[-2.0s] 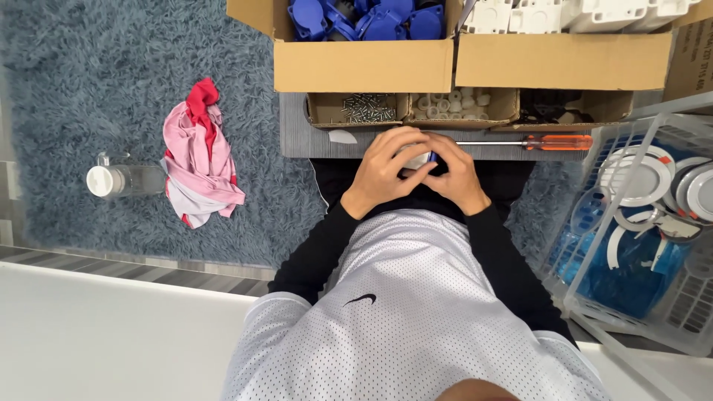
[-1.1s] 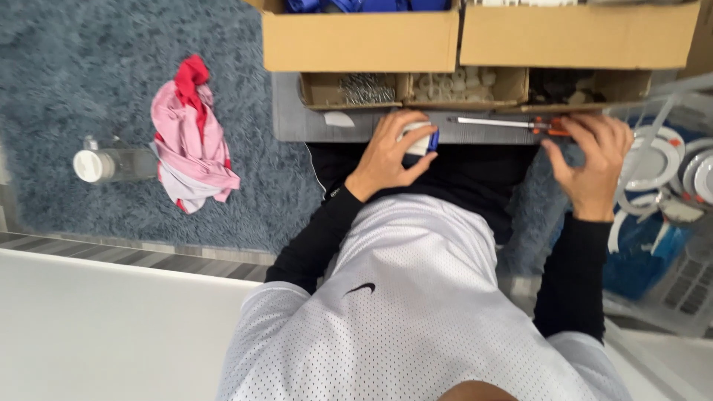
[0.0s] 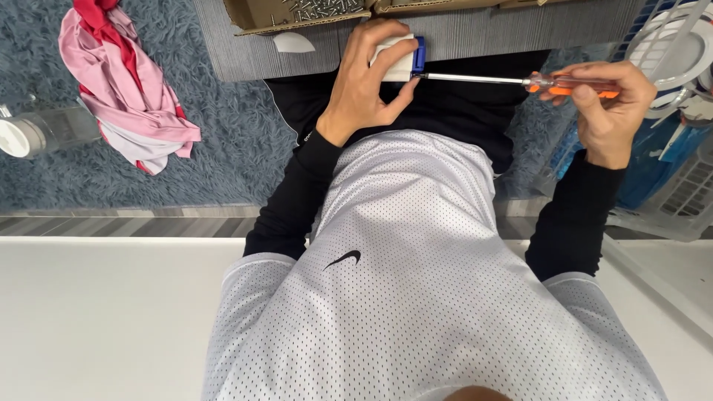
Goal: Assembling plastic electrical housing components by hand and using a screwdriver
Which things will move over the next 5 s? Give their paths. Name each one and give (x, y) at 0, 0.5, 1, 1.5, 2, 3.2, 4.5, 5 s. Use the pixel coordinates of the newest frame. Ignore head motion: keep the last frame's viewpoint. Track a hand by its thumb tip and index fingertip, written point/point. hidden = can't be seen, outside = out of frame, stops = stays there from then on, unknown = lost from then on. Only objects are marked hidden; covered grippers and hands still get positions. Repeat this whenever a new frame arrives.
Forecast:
orange-handled screwdriver: (521, 81) (520, 83) (514, 74) (510, 75) (512, 74) (506, 79) (510, 78) (513, 79)
left hand: (417, 78)/(417, 43) (415, 76)/(416, 41) (406, 75)/(413, 33) stops
right hand: (572, 88)/(583, 73) (568, 85)/(567, 73) (548, 99)/(563, 67) (541, 93)/(562, 62) (546, 90)/(559, 64) (557, 63)/(544, 63) (543, 95)/(563, 66) (550, 96)/(569, 70)

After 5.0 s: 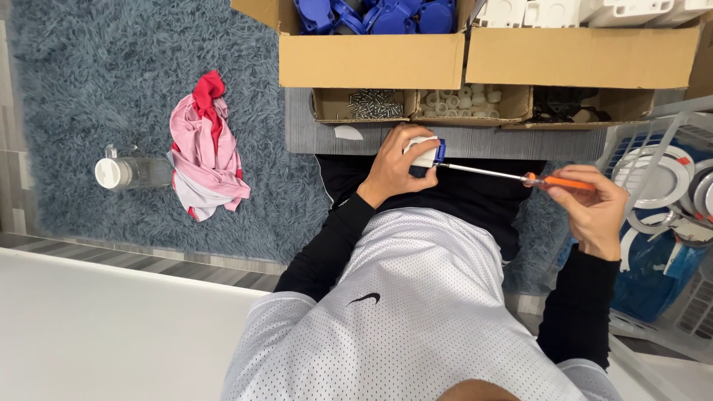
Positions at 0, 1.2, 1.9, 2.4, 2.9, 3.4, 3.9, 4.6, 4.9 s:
orange-handled screwdriver: (518, 177) (529, 181) (541, 174) (542, 176) (533, 179) (526, 171) stops
left hand: (432, 165)/(438, 142) (441, 160)/(445, 155) (411, 148)/(414, 139) (442, 167)/(437, 135) (438, 163)/(439, 150) (448, 166)/(444, 140) (440, 160)/(451, 142) stops
right hand: (551, 195)/(564, 177) (564, 202)/(576, 187) (581, 196)/(592, 181) (593, 190)/(602, 181) (579, 188)/(590, 181) (572, 180)/(580, 171) (569, 178)/(570, 170) (569, 184)/(575, 175) (568, 184)/(574, 176)

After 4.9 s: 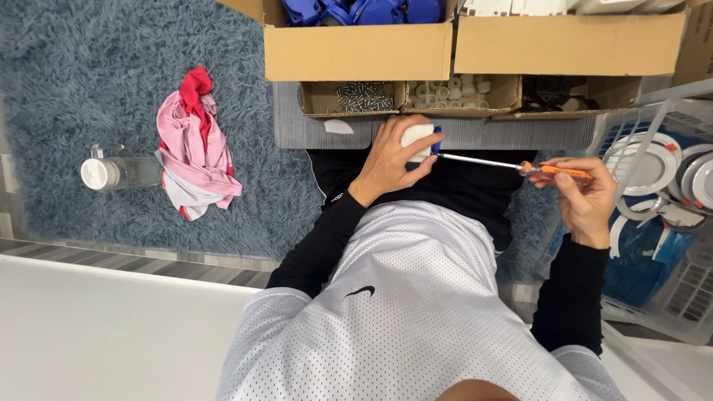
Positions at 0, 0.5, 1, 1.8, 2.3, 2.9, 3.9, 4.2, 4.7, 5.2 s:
right hand: (559, 176)/(564, 167) (561, 175)/(567, 165) (564, 175)/(573, 168) (551, 160)/(542, 165) (541, 178)/(549, 157) (543, 175)/(547, 152) (542, 180)/(553, 159) (552, 156)/(537, 164) (546, 168)/(542, 156) (542, 183)/(556, 162)

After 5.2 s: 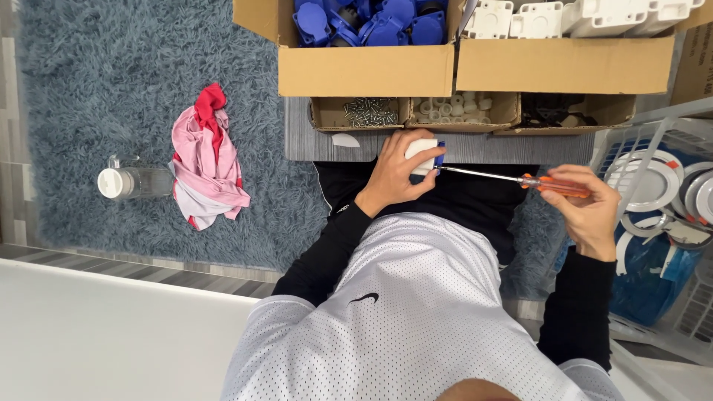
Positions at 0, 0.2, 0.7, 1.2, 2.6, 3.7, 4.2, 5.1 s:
orange-handled screwdriver: (516, 179) (512, 185) (513, 183) (515, 185) (544, 188) (539, 186) (534, 191) (523, 193)
left hand: (433, 171)/(444, 151) (433, 172)/(444, 151) (433, 173)/(444, 153) (428, 178)/(442, 151) (399, 137)/(399, 134) (438, 174)/(440, 152) (447, 176)/(443, 167) (442, 179)/(452, 164)
right hand: (544, 198)/(557, 178) (553, 176)/(541, 186) (545, 192)/(546, 174) (554, 199)/(552, 177) (577, 207)/(597, 201) (592, 193)/(600, 184) (583, 198)/(593, 189) (567, 193)/(563, 192)

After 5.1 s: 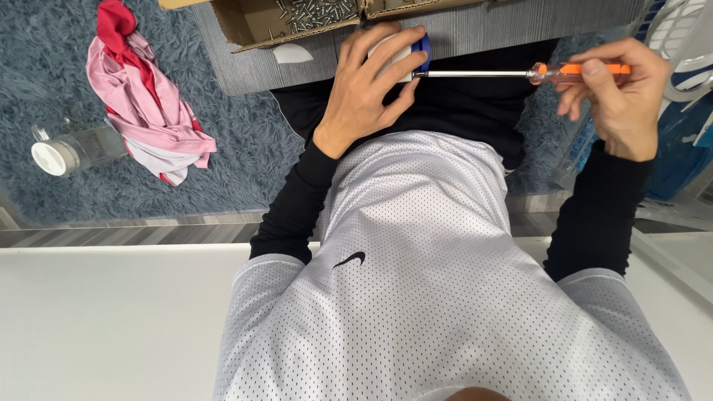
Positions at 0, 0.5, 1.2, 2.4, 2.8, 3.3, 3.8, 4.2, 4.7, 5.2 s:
orange-handled screwdriver: (527, 74) (526, 74) (525, 73) (522, 72) (526, 70) (525, 69) (526, 69) (521, 70) (517, 68) (516, 60)
left hand: (418, 78)/(427, 55) (415, 78)/(427, 57) (416, 78)/(429, 56) (414, 78)/(428, 56) (416, 78)/(428, 57) (416, 78)/(427, 58) (414, 80)/(428, 58) (413, 77)/(424, 58) (408, 73)/(422, 56) (400, 74)/(412, 57)
right hand: (586, 62)/(581, 61) (567, 90)/(584, 71) (561, 93)/(586, 62) (559, 89)/(574, 50) (570, 77)/(589, 54) (568, 76)/(584, 55) (574, 70)/(587, 53) (579, 58)/(576, 48) (572, 55)/(562, 42) (558, 78)/(577, 49)

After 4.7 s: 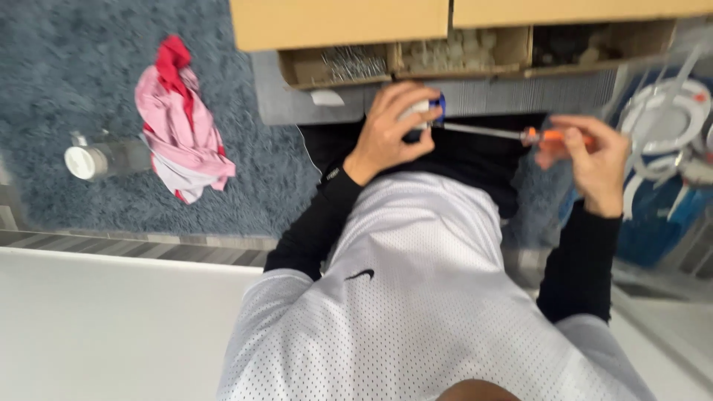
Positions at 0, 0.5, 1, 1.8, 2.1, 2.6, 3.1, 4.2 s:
orange-handled screwdriver: (518, 135) (518, 129) (518, 128) (525, 129) (531, 130) (540, 132) (549, 126) (554, 130)
left hand: (428, 127)/(442, 115) (422, 127)/(434, 115) (424, 126)/(434, 114) (427, 123)/(433, 111) (431, 119)/(434, 114) (431, 119)/(435, 113) (364, 76)/(360, 81) (429, 133)/(428, 103)
right hand: (564, 130)/(556, 119) (552, 147)/(568, 126) (557, 143)/(565, 130) (564, 149)/(578, 143) (569, 153)/(586, 149) (582, 153)/(601, 151) (590, 150)/(611, 145) (615, 136)/(624, 129)

